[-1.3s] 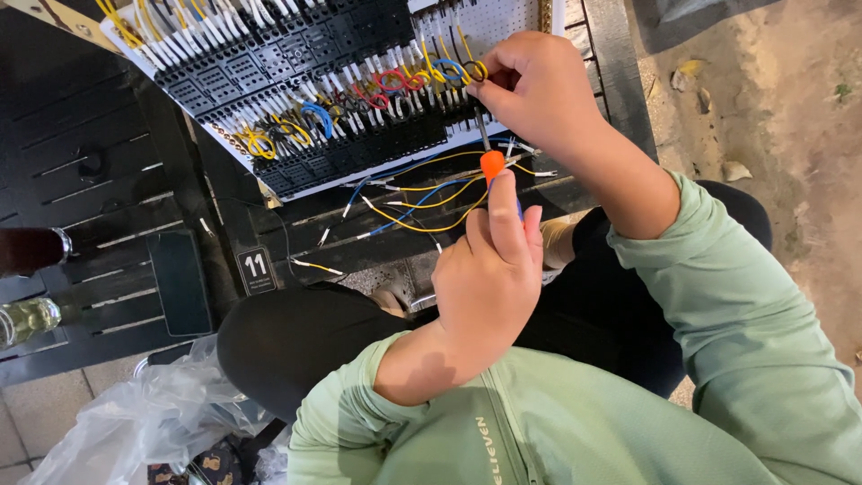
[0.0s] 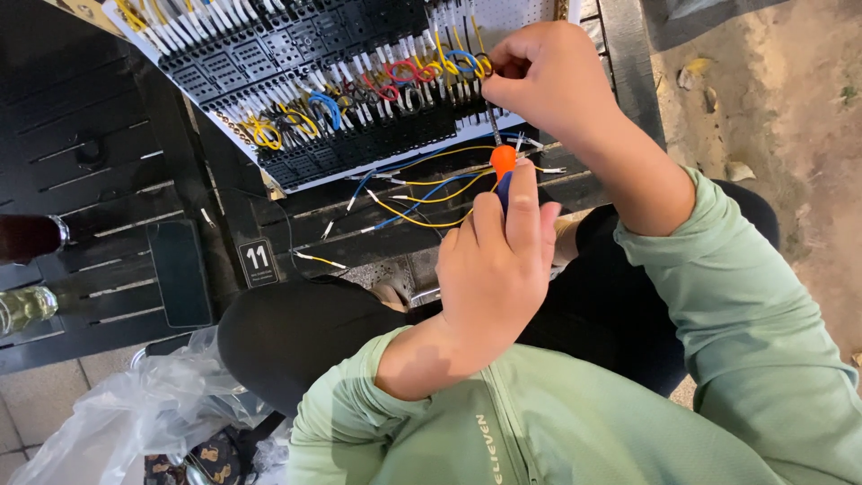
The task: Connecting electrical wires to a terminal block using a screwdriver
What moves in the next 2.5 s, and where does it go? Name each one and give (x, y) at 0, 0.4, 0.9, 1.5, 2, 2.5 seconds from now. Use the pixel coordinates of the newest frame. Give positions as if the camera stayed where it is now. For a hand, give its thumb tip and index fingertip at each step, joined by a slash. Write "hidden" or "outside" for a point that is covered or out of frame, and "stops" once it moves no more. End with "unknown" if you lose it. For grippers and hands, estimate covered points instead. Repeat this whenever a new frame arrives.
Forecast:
orange and blue screwdriver: (504, 160) (494, 165) (499, 165) (498, 174) (489, 180) (494, 185)
left hand: (552, 206)/(525, 163) (536, 198)/(512, 156) (513, 199)/(541, 177) (499, 212)/(543, 183) (499, 200)/(522, 215) (493, 213)/(539, 222)

